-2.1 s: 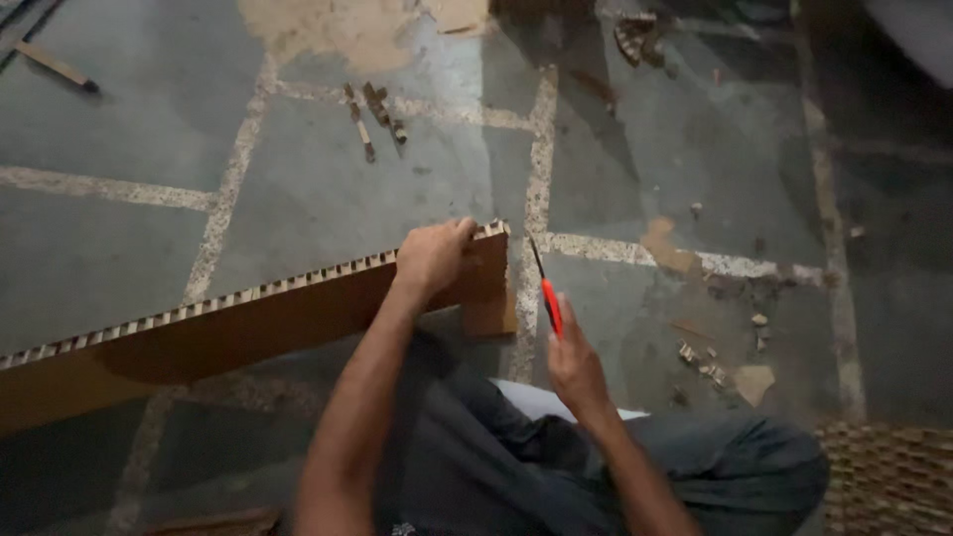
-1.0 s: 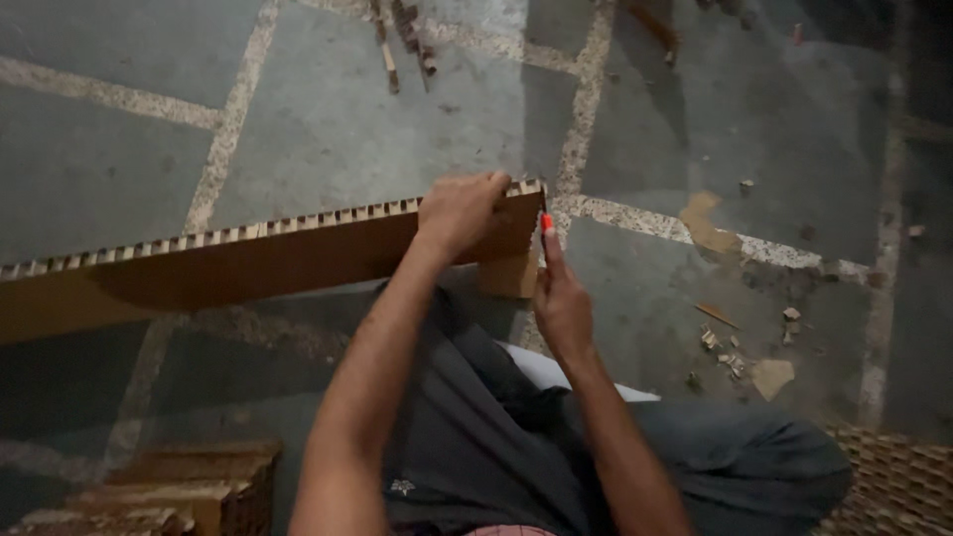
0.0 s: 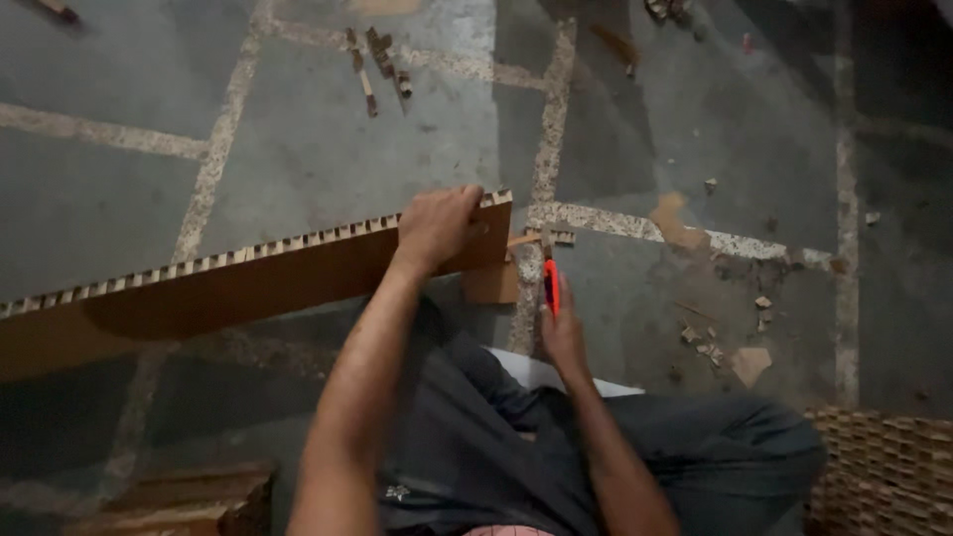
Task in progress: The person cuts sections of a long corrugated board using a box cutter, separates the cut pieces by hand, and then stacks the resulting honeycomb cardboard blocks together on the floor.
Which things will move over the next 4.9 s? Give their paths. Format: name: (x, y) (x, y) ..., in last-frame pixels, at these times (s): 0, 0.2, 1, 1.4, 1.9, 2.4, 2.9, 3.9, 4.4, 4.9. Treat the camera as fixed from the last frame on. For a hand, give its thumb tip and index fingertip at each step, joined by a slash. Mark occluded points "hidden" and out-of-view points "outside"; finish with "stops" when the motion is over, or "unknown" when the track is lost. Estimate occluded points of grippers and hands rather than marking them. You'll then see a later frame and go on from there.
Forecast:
orange box cutter: (551, 281) (533, 265) (541, 265) (542, 249) (572, 241) (520, 99) (614, 252) (546, 250) (529, 295) (551, 272)
long honeycomb cardboard board: (253, 290) (255, 286) (260, 274) (271, 259) (277, 260) (277, 265) (266, 268) (238, 294) (235, 298) (250, 294)
narrow honeycomb cardboard strip: (552, 237) (552, 237) (552, 237) (569, 251) (556, 254) (459, 80) (259, 118) stops
small honeycomb cardboard scrap: hidden hidden (599, 242) (599, 242) (561, 196) (503, 127) (396, 159) stops
left hand: (484, 228)/(469, 205) (486, 227)/(470, 204) (484, 230)/(468, 207) (486, 228)/(474, 205) (490, 222)/(477, 208) (492, 222)/(477, 205) (493, 230)/(478, 207) (479, 226)/(470, 218) (501, 221)/(495, 201) (450, 243)/(427, 229)
right hand: (547, 308)/(566, 277) (531, 298)/(543, 272) (538, 282)/(545, 259) (539, 258)/(541, 247) (562, 265)/(578, 241) (501, 124)/(512, 97) (618, 272)/(624, 260) (529, 243)/(529, 248) (509, 305)/(526, 290) (534, 292)/(543, 285)

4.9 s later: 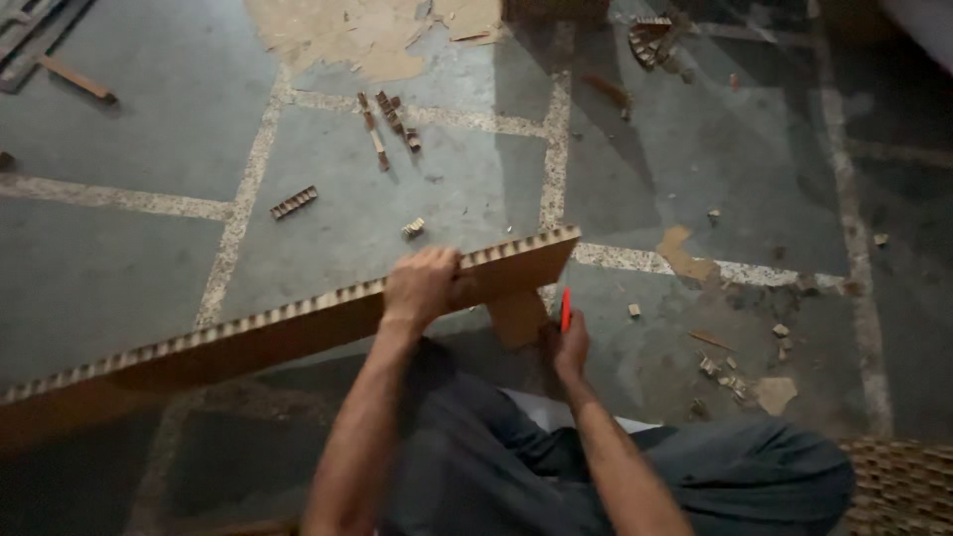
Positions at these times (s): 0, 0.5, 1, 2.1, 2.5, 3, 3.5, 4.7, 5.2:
orange box cutter: (566, 308) (612, 295) (553, 249) (550, 232) (542, 288) (632, 288) (547, 251) (629, 290) (548, 245)
long honeycomb cardboard board: (290, 333) (331, 290) (333, 290) (346, 282) (310, 283) (296, 299) (327, 297) (303, 305) (335, 285)
brown cardboard block: (517, 313) (532, 288) stops
brown cardboard block: hidden hidden hidden hidden (563, 207) (612, 218) stops
brown cardboard block: hidden hidden hidden hidden hidden hidden hidden (664, 150) (645, 118)
left hand: (470, 282)/(449, 269) (497, 243)/(477, 225) (503, 236)/(484, 215) (502, 234)/(485, 214) (503, 234)/(485, 212) (456, 253)/(440, 238) (500, 240)/(483, 220) (450, 259)/(437, 243) (498, 234)/(482, 215)
right hand: (550, 327)/(559, 320) (602, 324)/(621, 301) (553, 290)/(560, 247) (550, 276)/(555, 232) (548, 331)/(548, 291) (617, 309)/(646, 275) (547, 291)/(553, 247) (620, 314)/(641, 277) (550, 288)/(558, 245)

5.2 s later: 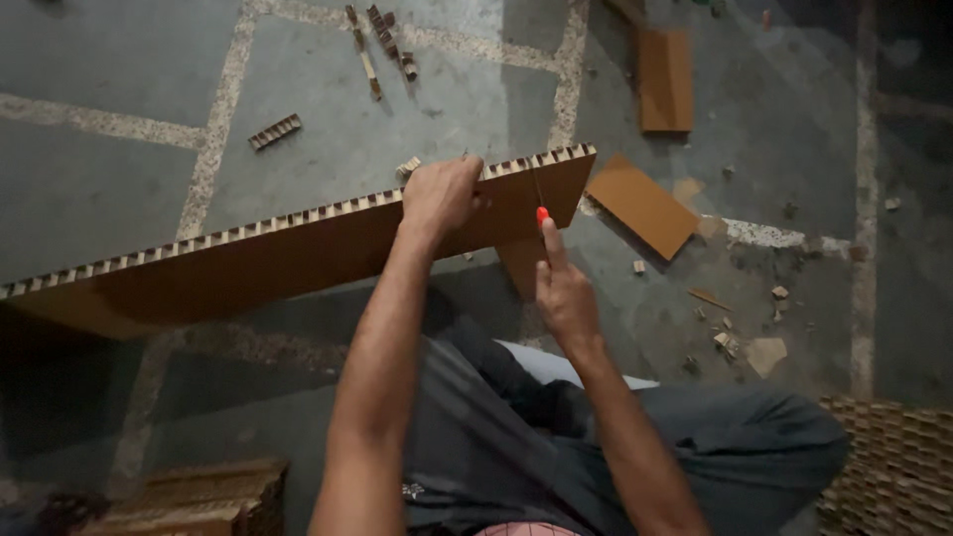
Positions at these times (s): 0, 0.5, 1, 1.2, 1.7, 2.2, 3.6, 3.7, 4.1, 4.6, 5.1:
orange box cutter: (542, 217) (533, 202) (540, 245) (542, 259) (579, 244) (545, 207) (570, 235) (553, 220) (544, 212) (608, 233) (666, 251)
long honeycomb cardboard board: (298, 253) (300, 253) (286, 246) (256, 248) (293, 257) (302, 253) (305, 240) (306, 242) (311, 242) (273, 238) (283, 236)
brown cardboard block: hidden hidden hidden (572, 173) (696, 118) stops
brown cardboard block: hidden hidden hidden hidden hidden (566, 180) (581, 111) stops
brown cardboard block: hidden hidden hidden hidden hidden hidden hidden hidden hidden (569, 179) (709, 288)
left hand: (486, 201)/(469, 179) (487, 198)/(473, 173) (485, 196)/(469, 170) (480, 206)/(471, 171) (495, 201)/(481, 182) (496, 196)/(481, 171) (499, 202)/(486, 183) (500, 206)/(486, 184) (499, 204)/(487, 179) (496, 196)/(482, 176) (439, 205)/(434, 184)
right hand: (541, 265)/(553, 218) (534, 250)/(541, 202) (524, 300)/(526, 269) (549, 284)/(552, 247) (567, 271)/(593, 227) (544, 253)/(552, 207) (560, 265)/(583, 221) (548, 264)/(563, 217) (541, 259)/(552, 210) (524, 275)/(530, 240) (645, 265)/(688, 232)

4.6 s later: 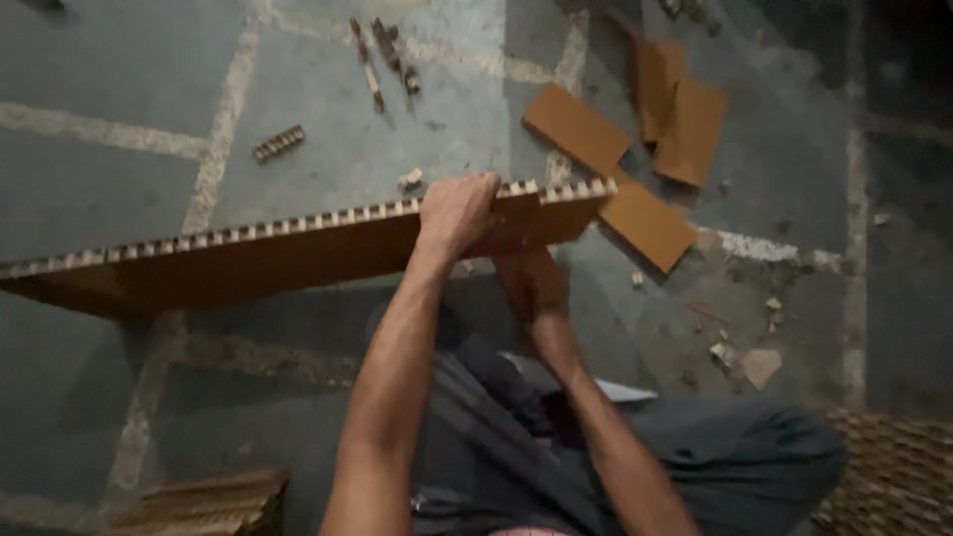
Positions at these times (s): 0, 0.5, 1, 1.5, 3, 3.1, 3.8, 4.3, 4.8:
orange box cutter: (612, 254) (671, 273) (550, 238) (546, 231) (583, 284) (563, 252) (554, 224) (568, 290) (604, 272)
long honeycomb cardboard board: (278, 258) (288, 256) (346, 250) (346, 250) (384, 257) (385, 257) (395, 247) (354, 267) (421, 248)
brown cardboard block: (573, 213) (716, 333) stops
brown cardboard block: hidden hidden hidden (575, 213) (692, 279) stops
brown cardboard block: hidden hidden hidden hidden hidden hidden hidden (622, 228) (639, 241)
left hand: (500, 216)/(486, 197) (443, 225)/(439, 204) (509, 222)/(497, 202) (507, 219)/(498, 197) (502, 232)/(492, 207) (506, 231)/(493, 206) (508, 222)/(498, 198) (498, 231)/(491, 202) (481, 215)/(484, 208)
right hand: (528, 295)/(534, 261) (650, 286)/(693, 254) (545, 285)/(560, 239) (540, 283)/(551, 235) (575, 310)/(599, 265) (556, 296)/(572, 252) (551, 271)/(560, 224) (570, 304)/(582, 268) (585, 300)/(615, 260)

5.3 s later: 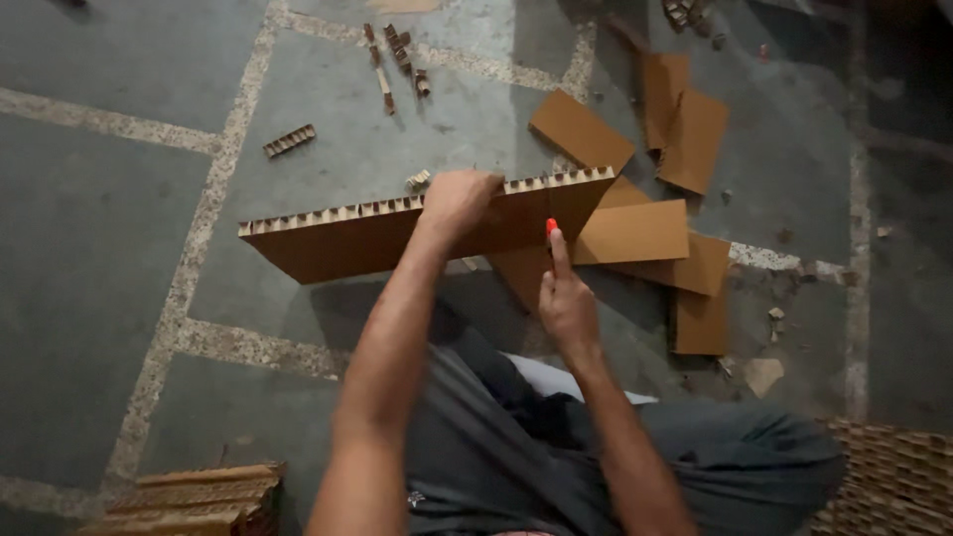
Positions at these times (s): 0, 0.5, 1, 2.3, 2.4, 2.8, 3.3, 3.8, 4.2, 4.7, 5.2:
orange box cutter: (551, 228) (544, 209) (544, 296) (554, 228) (551, 226) (548, 214) (585, 271) (628, 282) (554, 234) (549, 211) (534, 302)
long honeycomb cardboard board: (421, 232) (421, 229) (396, 245) (461, 227) (463, 227) (465, 225) (430, 232) (498, 238) (506, 221) stops
brown cardboard block: hidden hidden (571, 192) (603, 111) stops
brown cardboard block: hidden hidden hidden hidden hidden hidden (618, 164) (681, 151) stops
left hand: (494, 213)/(491, 193) (491, 203)/(490, 184) (494, 204)/(492, 183) (491, 216)/(486, 188) (491, 214)/(487, 188) (493, 207)/(491, 188) (492, 212)/(487, 187) (460, 244)/(452, 221) (473, 214)/(466, 198) (471, 207)/(470, 192) (472, 206)/(467, 195)
right hand: (546, 275)/(558, 228) (544, 262)/(553, 211) (548, 308)/(547, 275) (553, 273)/(565, 227) (548, 271)/(559, 225) (544, 262)/(555, 216) (581, 285)/(594, 266) (608, 301)/(644, 267) (548, 275)/(566, 229) (551, 261)/(560, 213) (538, 310)/(540, 290)

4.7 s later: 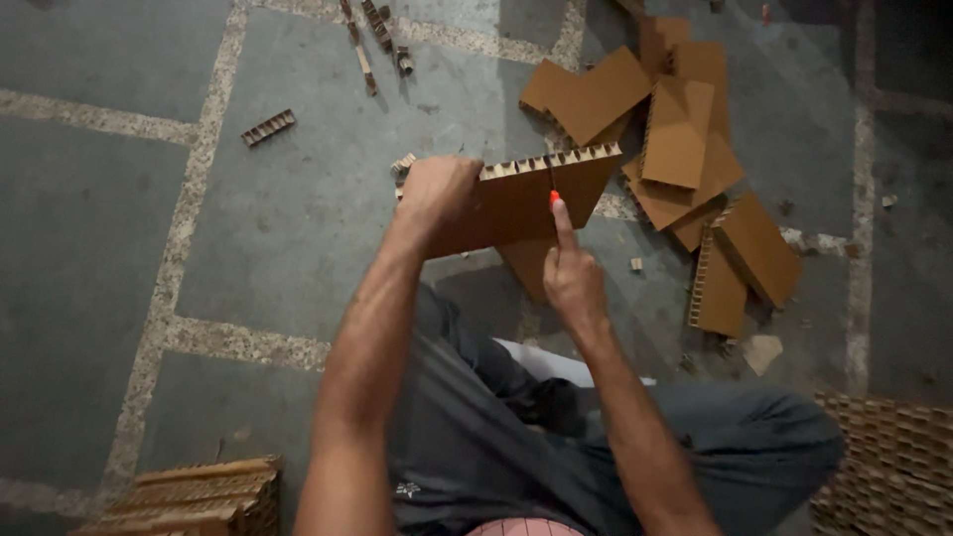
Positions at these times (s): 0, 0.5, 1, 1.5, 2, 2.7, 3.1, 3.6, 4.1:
orange box cutter: (554, 199) (536, 291) (644, 274) (574, 213) (570, 197) (570, 280) (534, 257) (511, 285) (523, 277)
long honeycomb cardboard board: (508, 205) (508, 205) (553, 206) (548, 195) (549, 196) (482, 195) (400, 226) (437, 233) (525, 187)
brown cardboard block: hidden (584, 187) (804, 134) (847, 166) stops
left hand: (472, 195)/(470, 180) (473, 195)/(468, 184) (509, 186)/(507, 179) (510, 193)/(508, 172) (512, 195)/(509, 172) (463, 186)/(451, 153) (346, 215)/(330, 202) (378, 196)/(384, 182) (532, 153)/(506, 125)
right hand: (555, 250)/(565, 202) (540, 298)/(542, 277) (617, 287)/(658, 252) (565, 260)/(581, 211) (561, 253)/(576, 202) (560, 307)/(577, 267) (521, 283)/(538, 260) (486, 295)/(497, 291) (573, 207)/(630, 188)

